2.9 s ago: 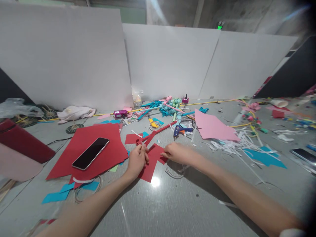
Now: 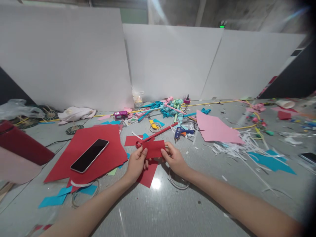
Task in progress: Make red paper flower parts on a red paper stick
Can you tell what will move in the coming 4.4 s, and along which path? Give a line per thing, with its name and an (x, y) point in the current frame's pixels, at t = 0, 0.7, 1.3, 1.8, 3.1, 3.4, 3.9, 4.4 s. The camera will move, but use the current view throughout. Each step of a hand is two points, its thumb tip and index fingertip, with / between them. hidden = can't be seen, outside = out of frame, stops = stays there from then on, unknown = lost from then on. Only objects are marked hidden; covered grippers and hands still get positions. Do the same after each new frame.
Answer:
small red paper rectangle: (154, 149) (153, 150) (151, 145) (153, 150) (155, 162) (156, 162) (156, 160) (156, 163)
curled white double-sided tape strip: (178, 182) (178, 182) (171, 179) (158, 160) (157, 156) (158, 157) (157, 155) (157, 153)
left hand: (148, 148)/(149, 155) (148, 148)/(148, 155) (145, 145)/(146, 154) (149, 149)/(147, 157) (153, 155)/(155, 155) (154, 154)/(155, 156) (155, 155)/(156, 157) (155, 156)/(156, 154)
right hand: (161, 150)/(159, 149) (160, 151)/(158, 150) (168, 184)/(175, 181) (159, 165)/(159, 164) (159, 159)/(157, 158) (161, 156)/(158, 154) (157, 161)/(156, 162) (160, 155)/(159, 156)

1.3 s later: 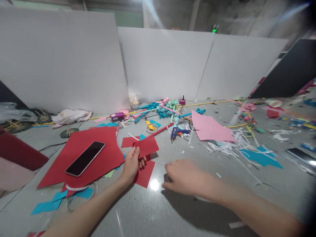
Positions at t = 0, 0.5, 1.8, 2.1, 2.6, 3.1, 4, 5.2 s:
small red paper rectangle: (147, 146) (150, 151) (152, 162) (152, 163) (152, 160) (153, 163) stops
curled white double-sided tape strip: (166, 178) (154, 160) (153, 156) stops
left hand: (141, 146)/(143, 155) (145, 149)/(143, 158) (149, 155)/(151, 156) (150, 155)/(151, 156) (151, 156)/(152, 158) (151, 157)/(152, 155) (152, 159)/(154, 157) (152, 159)/(154, 158)
right hand: (164, 183)/(170, 180) (155, 165)/(156, 164) (155, 159)/(153, 159) (157, 157)/(154, 155) (153, 161)/(152, 162) (156, 156)/(155, 157) stops

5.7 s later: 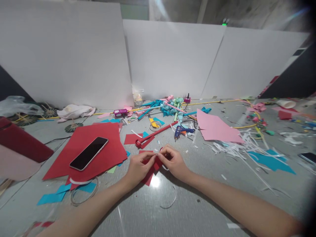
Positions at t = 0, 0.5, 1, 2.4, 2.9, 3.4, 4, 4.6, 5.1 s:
small red paper rectangle: (157, 164) (154, 163) (151, 157) (154, 163) (153, 159) (152, 159) stops
left hand: (155, 157)/(157, 156) (153, 154)/(154, 155) (149, 149)/(147, 151) (152, 150)/(152, 157) (148, 147)/(149, 153) (146, 146)/(148, 149) stops
right hand: (159, 154)/(161, 159) (158, 157)/(156, 154) (156, 161)/(156, 151) (158, 159)/(156, 154) (163, 156)/(159, 150) (163, 156)/(161, 152) (163, 154)/(161, 150) (163, 152)/(160, 149) (163, 152)/(160, 152)

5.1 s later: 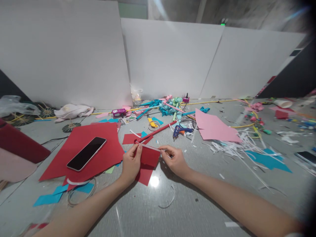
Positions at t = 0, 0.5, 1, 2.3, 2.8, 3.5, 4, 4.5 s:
small red paper rectangle: (150, 157) (150, 156) (152, 158) (148, 159) (155, 161) (153, 162) (154, 162) hidden
curled white double-sided tape strip: (152, 148) (152, 148) (155, 151) (160, 155) (159, 157) (158, 157) (157, 159) (158, 164)
left hand: (142, 146)/(145, 149) (142, 147)/(145, 151) (152, 152)/(151, 152) (134, 149)/(135, 142) (152, 158)/(156, 154) (151, 158)/(154, 156) (153, 159)/(156, 160) (155, 161)/(157, 164)
right hand: (161, 152)/(158, 152) (161, 152)/(159, 153) (163, 153)/(160, 152) (163, 155)/(159, 154) (161, 158)/(158, 156) (160, 159)/(157, 156) (159, 161)/(157, 159) (160, 163)/(158, 162)

